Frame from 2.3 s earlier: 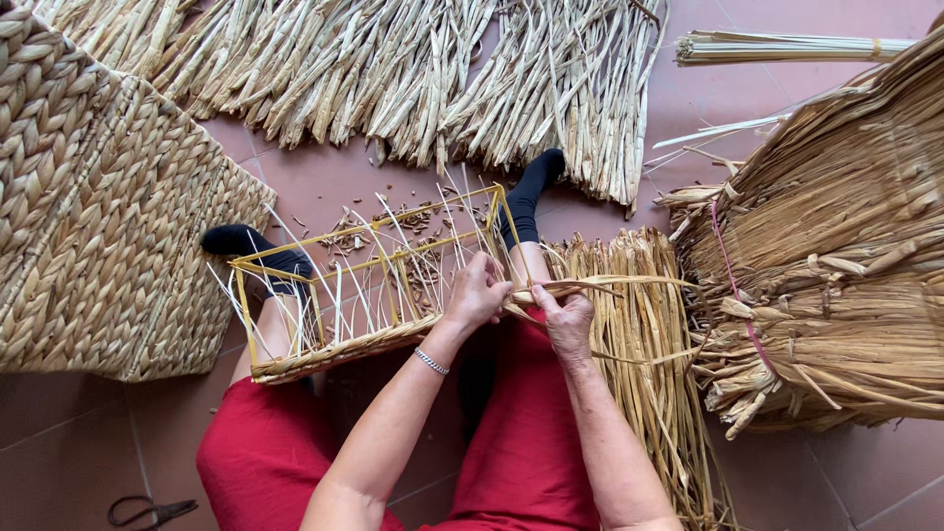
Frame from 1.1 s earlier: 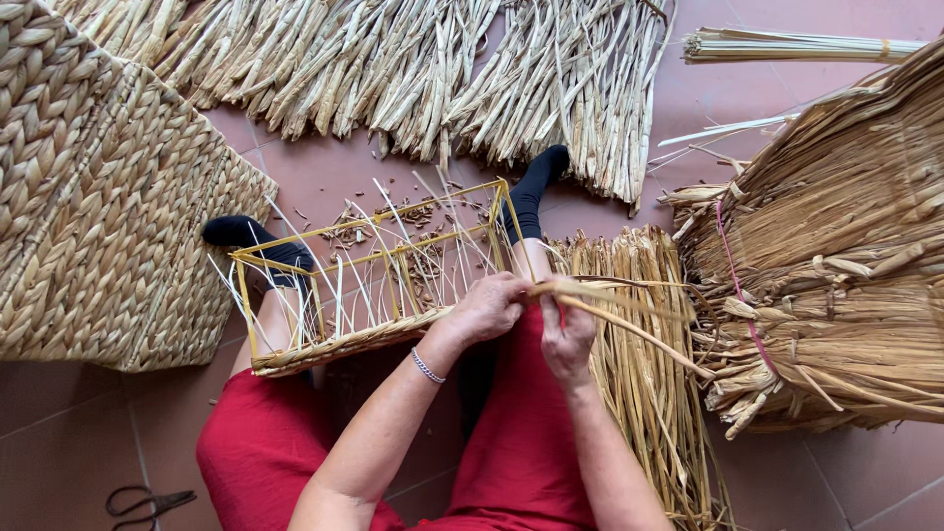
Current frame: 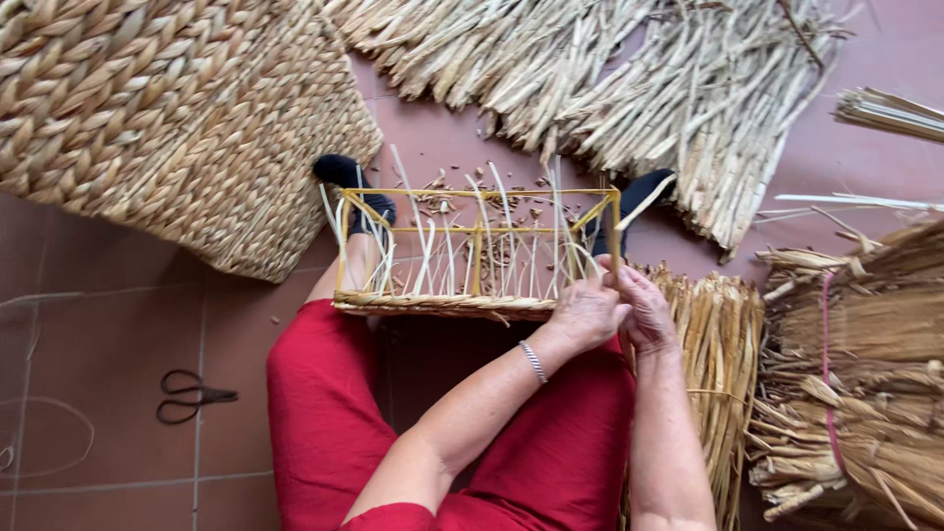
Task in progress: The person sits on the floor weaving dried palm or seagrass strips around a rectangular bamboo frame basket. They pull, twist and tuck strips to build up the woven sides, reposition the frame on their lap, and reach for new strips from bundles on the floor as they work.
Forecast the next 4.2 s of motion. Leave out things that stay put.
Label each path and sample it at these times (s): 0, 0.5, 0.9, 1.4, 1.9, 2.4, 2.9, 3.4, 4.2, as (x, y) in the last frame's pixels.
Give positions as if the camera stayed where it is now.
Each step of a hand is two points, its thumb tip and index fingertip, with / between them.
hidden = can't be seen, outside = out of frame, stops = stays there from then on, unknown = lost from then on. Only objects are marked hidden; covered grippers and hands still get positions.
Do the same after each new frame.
partly woven basket with yellow frame: (472, 254) (464, 255) (452, 259) (451, 256) (448, 254) (446, 254) (437, 257) (445, 244) (540, 224)
left hand: (634, 306)/(614, 297) (486, 320)/(495, 305) (451, 318)/(466, 293) (443, 309)/(465, 291) (458, 317)/(457, 282) (575, 311)/(580, 296) (599, 312)/(578, 308) (594, 280)/(580, 283) (422, 279)/(427, 290)
right hand: (618, 263)/(601, 251) (650, 282)/(635, 276) (653, 273)/(636, 280) (719, 304)/(695, 302) (734, 358)/(716, 346) (634, 301)/(639, 289) (616, 290)/(609, 297) (643, 281)/(615, 277) (623, 319)/(673, 283)

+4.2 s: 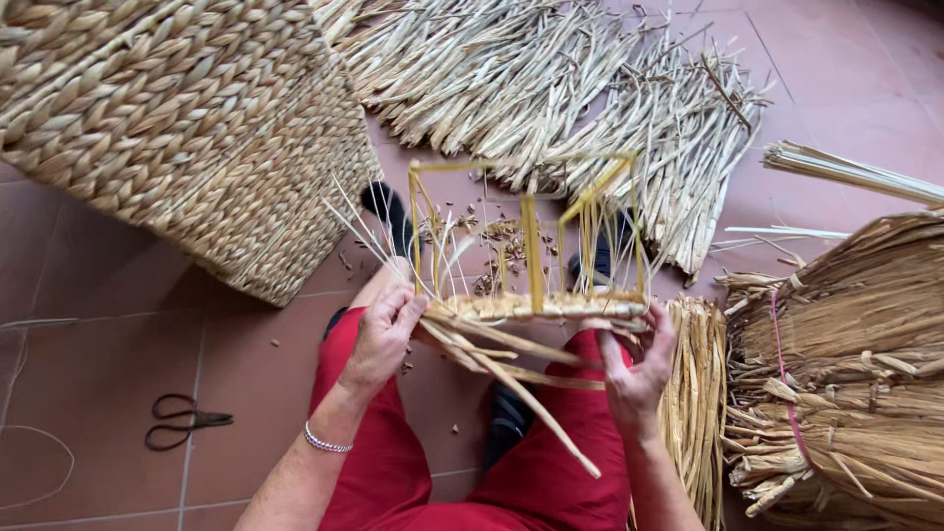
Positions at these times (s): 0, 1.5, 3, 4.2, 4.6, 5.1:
partly woven basket with yellow frame: (528, 248) (572, 293) (567, 306) (540, 283) (540, 288) (563, 297)
left hand: (422, 298)/(426, 309) (481, 349)/(480, 344) (512, 372)/(499, 359) (458, 349)/(474, 317) (493, 353)/(497, 336) (526, 375)/(527, 358)
right hand: (604, 333)/(646, 298) (521, 395)/(528, 385) (557, 356)/(559, 342) (483, 360)/(492, 328) (508, 327)/(519, 309) (551, 343)/(555, 335)

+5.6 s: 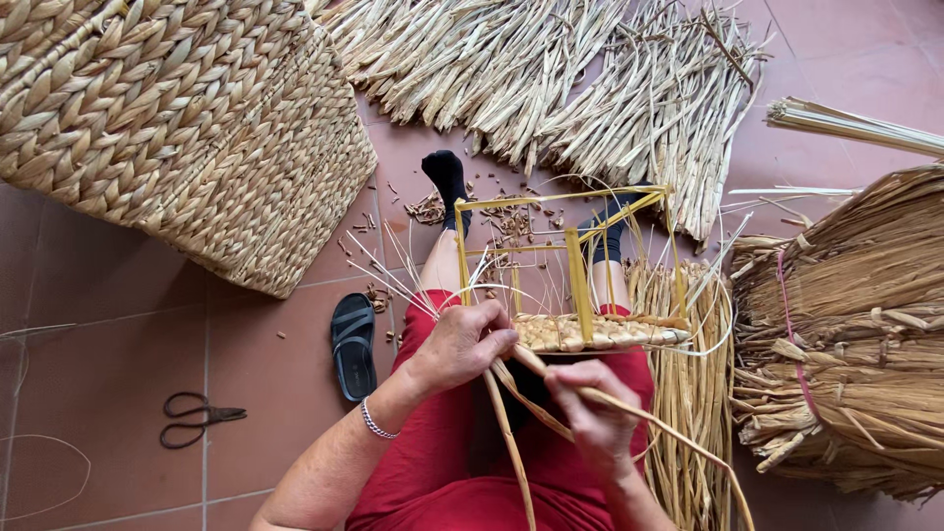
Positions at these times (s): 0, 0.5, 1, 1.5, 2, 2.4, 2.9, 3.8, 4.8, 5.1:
partly woven basket with yellow frame: (568, 276) (561, 276) (560, 275) (552, 274) (559, 275) (567, 276) (563, 276) (561, 273) (558, 276) (540, 274)
left hand: (510, 335)/(506, 334) (501, 332)/(489, 270) (510, 348)/(520, 335) (508, 351)/(519, 342) (530, 345)/(530, 334) (536, 341)/(535, 331) (520, 344)/(535, 339) (523, 353)/(536, 327) (529, 324)/(515, 321) (517, 330)/(509, 323)
right hand: (553, 379)/(559, 374) (532, 366)/(526, 361) (539, 435)/(547, 409) (573, 354)/(561, 354) (538, 341)/(538, 327) (520, 407)/(504, 385) (591, 347)/(573, 339) (589, 333)/(581, 324) (536, 367)/(544, 370) (544, 386)/(544, 379)

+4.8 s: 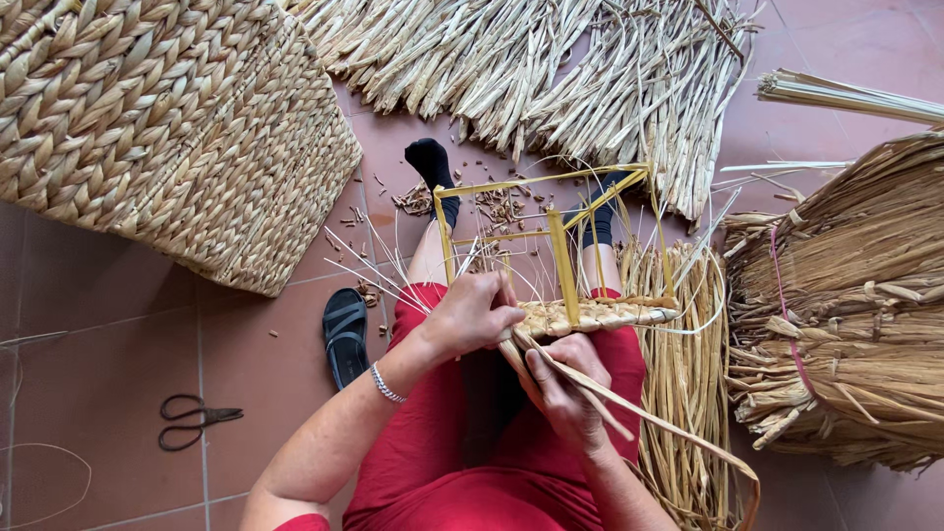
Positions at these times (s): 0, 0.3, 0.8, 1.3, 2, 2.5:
partly woven basket with yellow frame: (549, 263) (530, 261) (491, 272) (496, 267) (541, 261) (547, 262)
single long dried seagrass strip: hidden hidden hidden (665, 331) (585, 357) (559, 346)
left hand: (521, 312)/(508, 310) (510, 318)/(501, 312) (448, 346)/(447, 336) (455, 340)/(455, 331) (490, 345)/(490, 339) (491, 361)/(496, 351)
right hand: (530, 354)/(538, 358) (540, 373)/(540, 366) (614, 325)/(617, 323) (652, 327)/(667, 311) (578, 357)/(583, 340) (518, 342)/(526, 343)

